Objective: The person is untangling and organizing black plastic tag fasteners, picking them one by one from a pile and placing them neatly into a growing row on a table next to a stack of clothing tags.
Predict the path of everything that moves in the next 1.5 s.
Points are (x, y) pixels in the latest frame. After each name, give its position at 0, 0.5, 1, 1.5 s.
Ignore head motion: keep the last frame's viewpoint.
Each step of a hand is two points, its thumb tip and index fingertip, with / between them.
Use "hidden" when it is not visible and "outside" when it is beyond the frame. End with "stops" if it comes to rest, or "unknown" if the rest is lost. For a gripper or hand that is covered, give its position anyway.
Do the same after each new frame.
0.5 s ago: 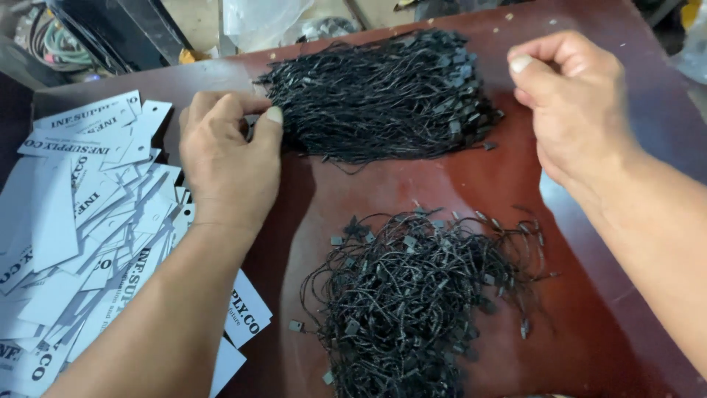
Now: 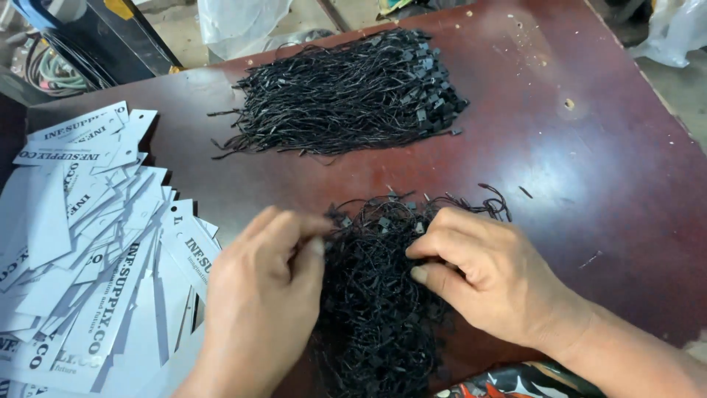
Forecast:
black plastic tag fastener: hidden (330, 294) (342, 286) (377, 275)
left hand: (312, 240)/(328, 235) (335, 304)/(329, 299) (338, 306)/(341, 263) (393, 285)/(386, 218)
right hand: (412, 264)/(414, 257) (423, 268)/(418, 259) (422, 274)/(421, 261) (400, 322)/(393, 287)

